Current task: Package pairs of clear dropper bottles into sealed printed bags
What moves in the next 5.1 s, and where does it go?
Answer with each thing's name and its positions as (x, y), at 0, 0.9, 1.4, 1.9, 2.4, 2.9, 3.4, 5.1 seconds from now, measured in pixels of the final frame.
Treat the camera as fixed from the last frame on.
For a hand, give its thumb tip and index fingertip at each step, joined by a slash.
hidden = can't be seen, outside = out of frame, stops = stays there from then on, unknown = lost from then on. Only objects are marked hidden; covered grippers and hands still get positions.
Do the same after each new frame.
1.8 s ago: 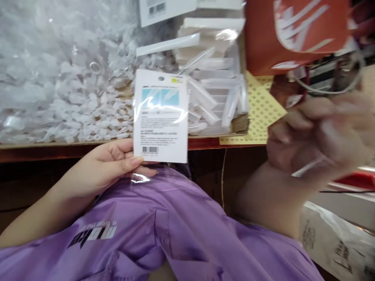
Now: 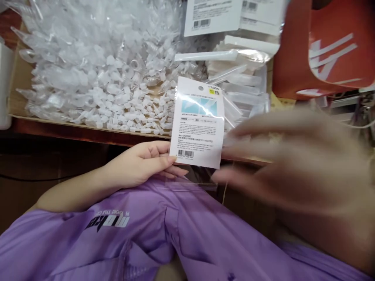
printed bag with white card: (197, 125) (181, 115) (180, 116) (180, 117) (183, 115) (181, 115) (182, 114) (197, 130)
left hand: (185, 157)/(194, 154) (180, 168)/(176, 158) (173, 160)/(175, 163) (178, 174)/(174, 162) (177, 165)/(170, 161) (178, 165)/(175, 160) (177, 161)/(174, 160) (181, 159)/(181, 153)
right hand: (220, 150)/(211, 141) (176, 155)/(176, 156) (174, 148)/(177, 151) (173, 149)/(175, 149) (177, 150)/(175, 149) (175, 148)/(175, 149) (174, 147)/(175, 148) (217, 188)/(208, 168)

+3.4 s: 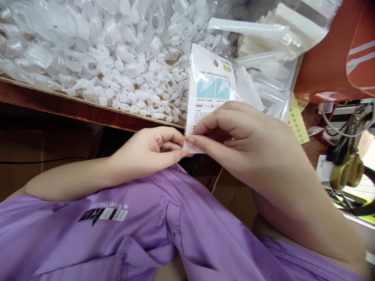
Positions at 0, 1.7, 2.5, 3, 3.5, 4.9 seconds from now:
printed bag with white card: (211, 98) (223, 120) (196, 118) (184, 128) (190, 135) hidden
left hand: (196, 154)/(190, 152) (201, 152)/(198, 145) (183, 155)/(189, 150) (192, 163)/(191, 157) (194, 173)/(201, 169) (151, 145)/(175, 127)
right hand: (193, 137)/(195, 139) (232, 185)/(221, 163) (216, 163)/(218, 166) (215, 159)/(215, 169) (226, 176)/(223, 177) unknown

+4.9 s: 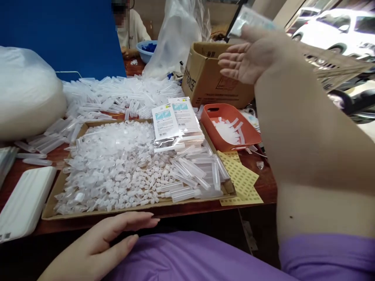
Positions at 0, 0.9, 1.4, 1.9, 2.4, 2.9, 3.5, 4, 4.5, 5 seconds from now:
clear dropper bottle: hidden hidden hidden hidden (146, 235) (136, 230) (151, 233) (154, 240) (150, 236) (130, 228)
clear dropper bottle: hidden hidden hidden (181, 176) (153, 238) (144, 231) (161, 226) (159, 225) (157, 225) (138, 238)
small white nozzle tip: hidden hidden hidden hidden hidden hidden (161, 219) (162, 220) (158, 220) (145, 211)
right hand: (244, 30)/(226, 62) (181, 169)/(180, 170) (181, 166)/(176, 166) (181, 183)/(171, 165) (158, 204)/(152, 200) (140, 191)/(138, 189) (164, 215)/(161, 217) (168, 214)/(163, 218) (162, 216)/(158, 217) (156, 198)/(157, 201)

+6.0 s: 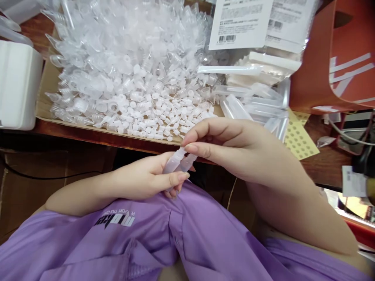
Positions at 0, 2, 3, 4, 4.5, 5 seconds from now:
clear dropper bottle: (172, 165) (167, 167) (179, 169) stops
clear dropper bottle: (182, 169) (181, 171) (192, 180) (192, 181) (193, 179) (193, 177)
small white nozzle tip: (192, 157) (191, 144) hidden hidden hidden hidden
small white nozzle tip: (181, 151) (173, 140) (187, 150) (188, 151) (189, 149) (187, 145)
left hand: (197, 176)/(181, 186) (193, 166)/(197, 168) (207, 184)/(201, 192) (212, 184)/(200, 193) (214, 181)/(209, 185) (207, 171)/(209, 179)

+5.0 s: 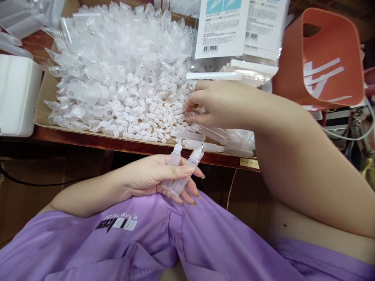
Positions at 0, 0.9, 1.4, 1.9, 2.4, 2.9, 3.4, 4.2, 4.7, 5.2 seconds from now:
clear dropper bottle: (173, 166) (178, 174) (180, 174) (180, 174) (181, 175) (180, 174) (173, 149) (259, 135) (236, 146) (234, 154)
clear dropper bottle: (185, 176) (190, 187) (191, 188) (190, 187) (191, 188) (193, 185) (195, 149) (277, 137) (253, 141) (250, 151)
clear pointed cap: (197, 154) (208, 169) (208, 174) (208, 171) (208, 173) (207, 171) (187, 125) (304, 111) (270, 115) (265, 129)
clear pointed cap: hidden (189, 156) (191, 157) (189, 159) (191, 159) (188, 157) (171, 122) (282, 109) (248, 116) (242, 127)
printed bag with white card: (221, 26) (221, 26) (221, 26) (221, 26) (221, 26) (221, 26) (221, 26) (221, 26) (228, 12) outside
left hand: (197, 168)/(201, 177) (202, 186)/(206, 191) (206, 189)/(206, 196) (207, 188)/(207, 194) (208, 186)/(198, 204) (209, 182)/(198, 204) (198, 133)/(209, 144) unknown
right hand: (190, 118)/(188, 115) (198, 159)/(186, 159) (184, 165)/(186, 163) (180, 160)/(191, 162) (188, 162)/(187, 164) (184, 159)/(188, 164) (307, 95)/(274, 117) (246, 163)/(214, 175) (244, 161)/(213, 170) (239, 169)/(210, 176)

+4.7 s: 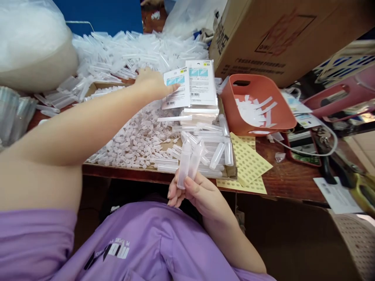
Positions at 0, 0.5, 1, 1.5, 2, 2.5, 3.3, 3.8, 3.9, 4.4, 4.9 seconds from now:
clear dropper bottle: (184, 167) (187, 173) (168, 199) (163, 195) (169, 187) (162, 201) hidden hidden hidden hidden hidden
clear dropper bottle: (194, 163) (197, 171) (177, 193) (171, 189) (177, 183) (170, 199) hidden hidden hidden hidden hidden
clear pointed cap: (199, 145) (203, 154) (176, 176) hidden hidden hidden hidden hidden hidden hidden hidden
clear pointed cap: (187, 146) (189, 153) (164, 178) hidden hidden hidden hidden hidden hidden hidden hidden
printed bag with white card: (177, 88) (192, 79) (157, 129) (160, 139) (150, 134) (158, 156) (164, 160) (164, 162) (164, 164) (163, 166) (163, 167)
left hand: (179, 87)/(162, 87) (184, 79)/(196, 77) (140, 121)/(157, 121) (159, 157)/(168, 146) (161, 166)/(169, 165) (163, 175)/(172, 163) (167, 178)/(177, 167) (169, 179)/(181, 169) (171, 181)/(183, 172) (165, 178)/(175, 174) (165, 184)/(176, 175)
right hand: (184, 177)/(174, 188) (185, 185)/(174, 193) (171, 209)/(168, 218) (166, 202)/(163, 213) (168, 185)/(169, 168) (165, 221)/(166, 166) (175, 185)/(173, 168) (180, 186)/(173, 167) (180, 185)/(174, 169) (173, 199)/(170, 173) (169, 200)/(166, 178)

